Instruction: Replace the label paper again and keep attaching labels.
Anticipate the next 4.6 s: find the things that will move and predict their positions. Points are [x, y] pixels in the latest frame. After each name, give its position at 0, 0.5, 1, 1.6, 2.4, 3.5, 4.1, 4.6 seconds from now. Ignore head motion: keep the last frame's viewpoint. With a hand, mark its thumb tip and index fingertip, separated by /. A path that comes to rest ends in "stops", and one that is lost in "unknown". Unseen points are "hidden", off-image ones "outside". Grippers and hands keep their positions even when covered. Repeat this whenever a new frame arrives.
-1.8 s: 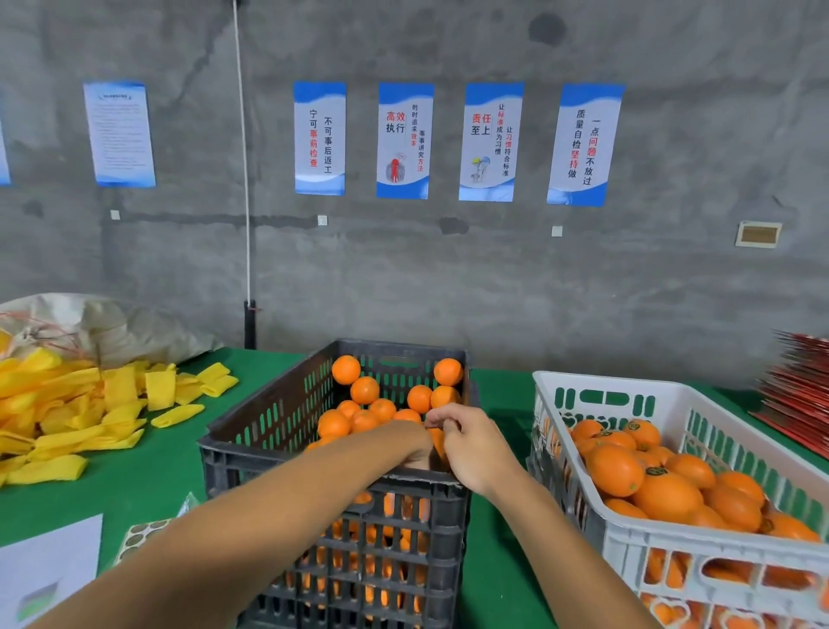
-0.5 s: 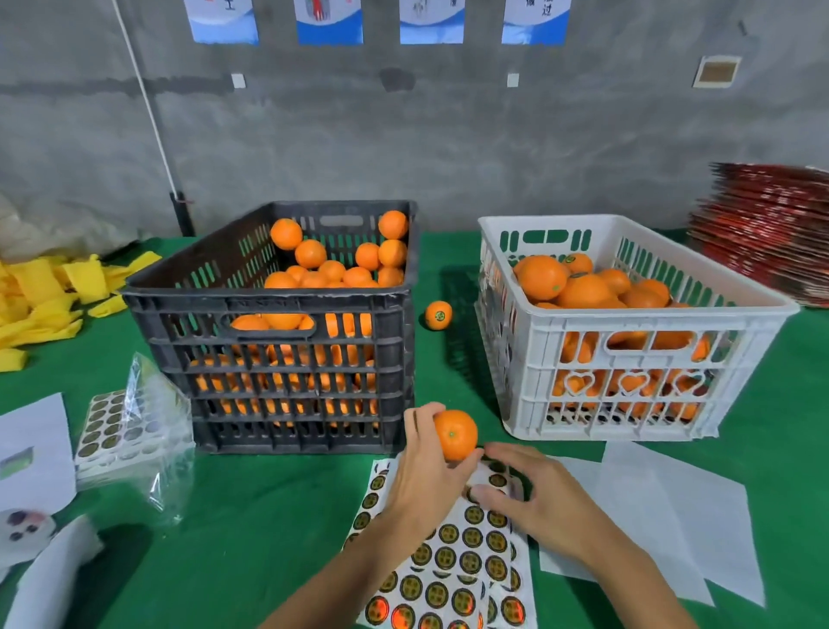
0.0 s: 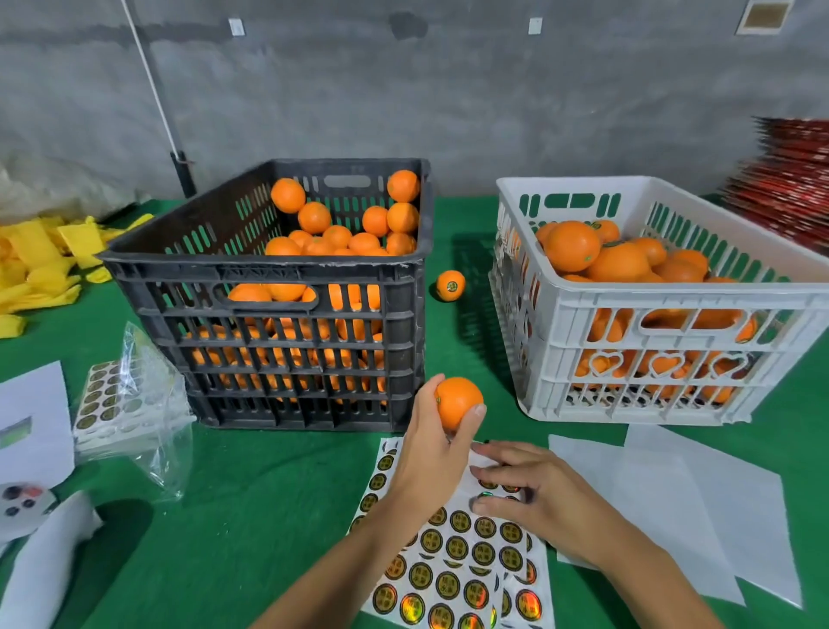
orange: [457, 403] [457, 404] [450, 410] [600, 183] hidden hidden hidden hidden
orange: hidden hidden hidden hidden hidden [292, 199] [511, 377] [455, 420]
left hand: [477, 406]/[444, 372] [478, 406]/[446, 371] [461, 412]/[459, 375] [514, 212]/[539, 147] [230, 289]/[219, 285] [311, 219]/[301, 182] [494, 412]/[519, 348] [475, 434]/[454, 388]
right hand: [474, 506]/[465, 467] [497, 442]/[487, 446] [458, 404]/[450, 385] [584, 200]/[631, 145] [332, 227]/[357, 249] [328, 190]/[352, 191] [494, 380]/[513, 336] [485, 483]/[494, 440]

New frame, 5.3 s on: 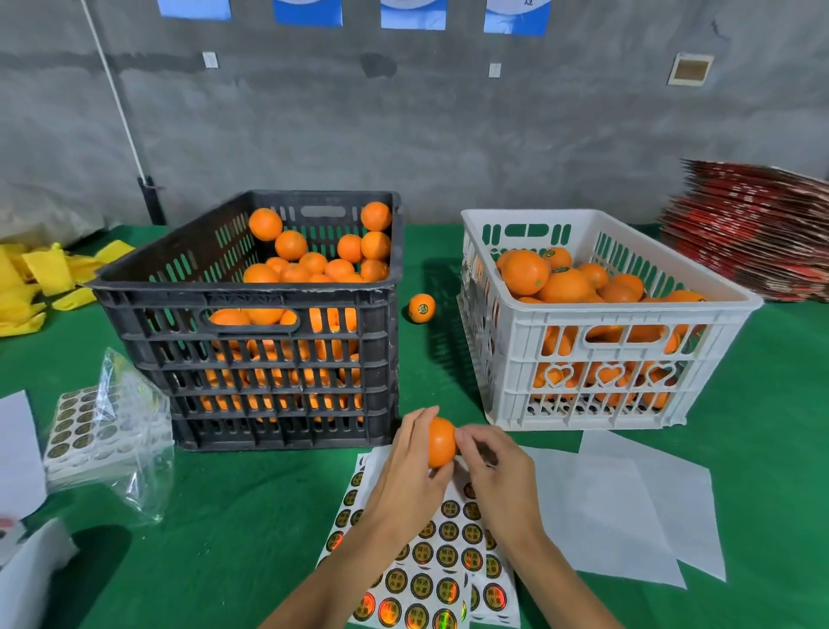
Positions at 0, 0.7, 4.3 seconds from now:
left hand: [451, 457]/[435, 404] [439, 450]/[433, 389] [466, 397]/[464, 359]
right hand: [459, 433]/[452, 433] [441, 450]/[445, 434] [482, 389]/[459, 368]

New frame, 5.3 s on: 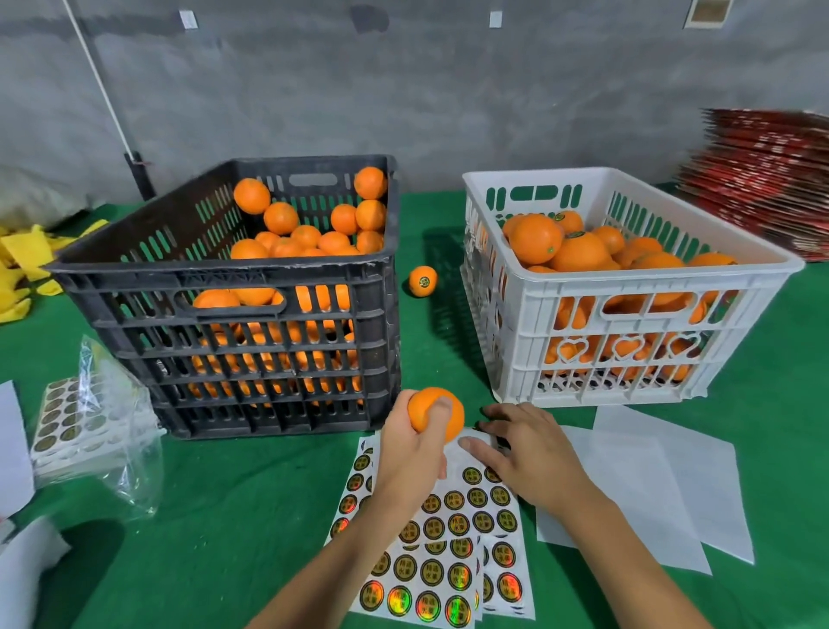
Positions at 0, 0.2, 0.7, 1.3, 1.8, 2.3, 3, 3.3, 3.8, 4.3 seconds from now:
orange: [435, 414] [443, 423] [451, 436] [440, 425] [437, 426] [435, 423] [430, 438] [432, 437] [434, 429] [450, 370]
left hand: [442, 399]/[444, 408] [448, 403]/[449, 420] [456, 418]/[458, 413] [441, 405]/[441, 403] [441, 407]/[439, 403] [436, 408]/[434, 404] [440, 416]/[456, 454] [441, 413]/[457, 451] [445, 402]/[463, 435] [434, 339]/[472, 352]
right hand: [465, 439]/[477, 421] [467, 433]/[474, 436] [480, 430]/[479, 440] [466, 434]/[473, 427] [465, 435]/[482, 424] [474, 427]/[474, 430] [463, 457]/[469, 435] [475, 438]/[471, 446] [450, 409]/[448, 409] [442, 400]/[468, 339]

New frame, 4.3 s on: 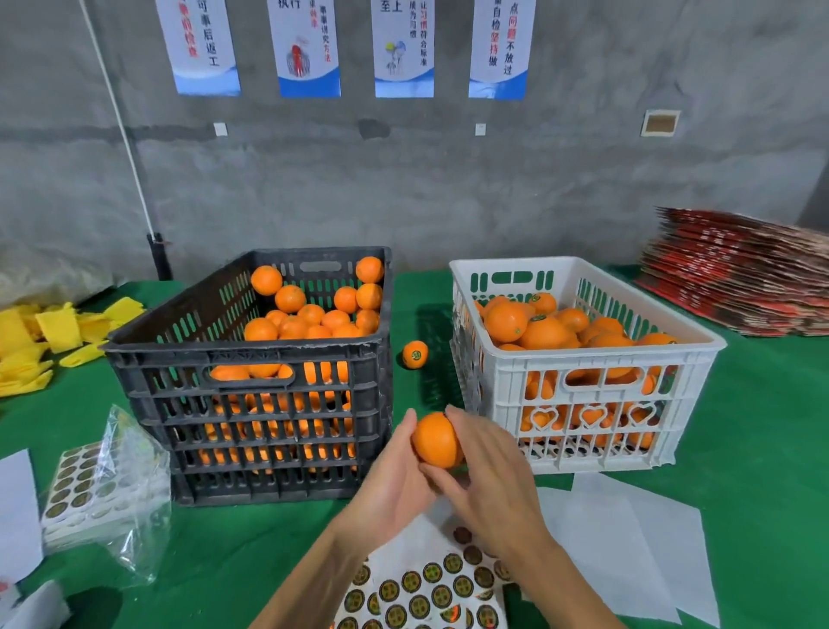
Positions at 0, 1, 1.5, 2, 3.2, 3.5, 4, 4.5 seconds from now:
orange: [438, 440] [537, 309] stops
orange: hidden [259, 355] [260, 357] [290, 297] [419, 466] [419, 473] [421, 478] [423, 482]
left hand: [418, 408]/[453, 420] [252, 335]/[246, 316] [264, 364]/[274, 330] [306, 314]/[288, 287] [446, 466]/[421, 463] [443, 476]/[413, 455] [445, 482]/[416, 455] [448, 491]/[419, 455]
right hand: [425, 465]/[448, 409] [321, 335]/[324, 326] [308, 330]/[324, 328] [310, 292]/[321, 295] [444, 542]/[455, 491] [457, 526]/[460, 503] [462, 524]/[461, 544] [438, 455]/[437, 457]

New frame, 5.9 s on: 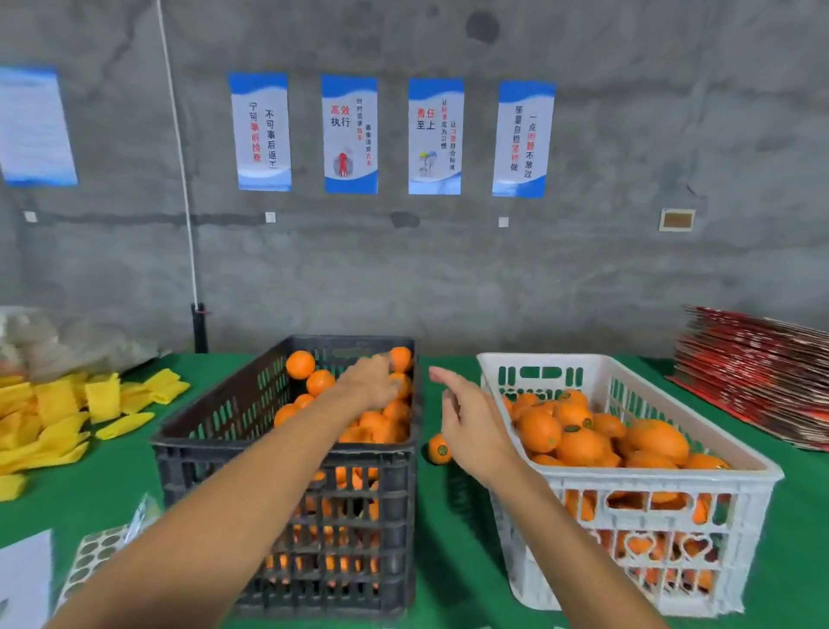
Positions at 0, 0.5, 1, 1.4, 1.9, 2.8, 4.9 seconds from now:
orange: hidden hidden hidden [406, 354] [476, 580] [458, 587] [615, 430]
right hand: [447, 397]/[433, 370] [375, 415]/[368, 410] [376, 404]/[369, 406] [421, 348]/[413, 345] [507, 580]/[494, 558] outside [383, 423]/[378, 430]

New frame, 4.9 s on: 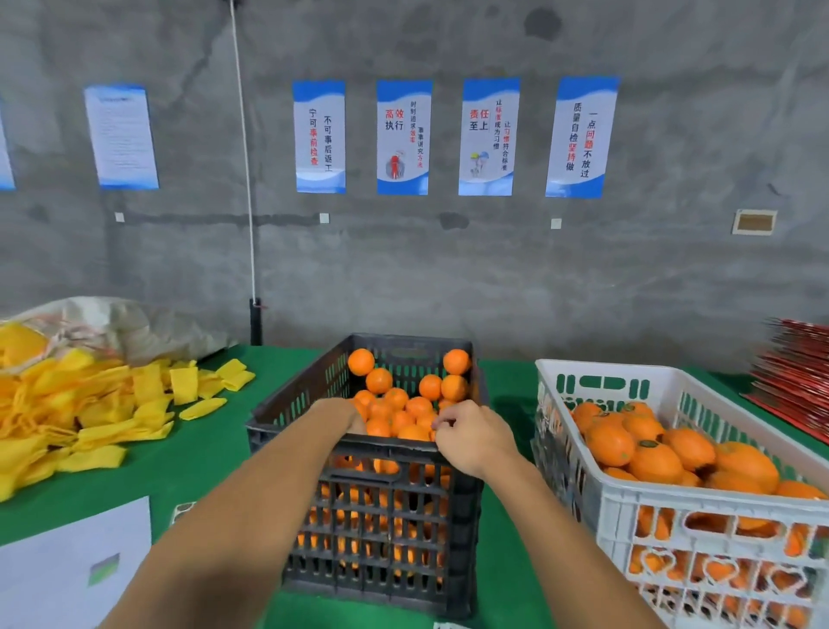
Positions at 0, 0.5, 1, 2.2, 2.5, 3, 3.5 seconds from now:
orange: hidden hidden hidden hidden [395, 459] [429, 389] [537, 382]
right hand: [451, 423]/[444, 429] [449, 424]/[440, 435] [444, 416]/[427, 422] [444, 414]/[427, 421] [445, 417]/[428, 421] [447, 418]/[434, 419] [532, 377]/[551, 349]

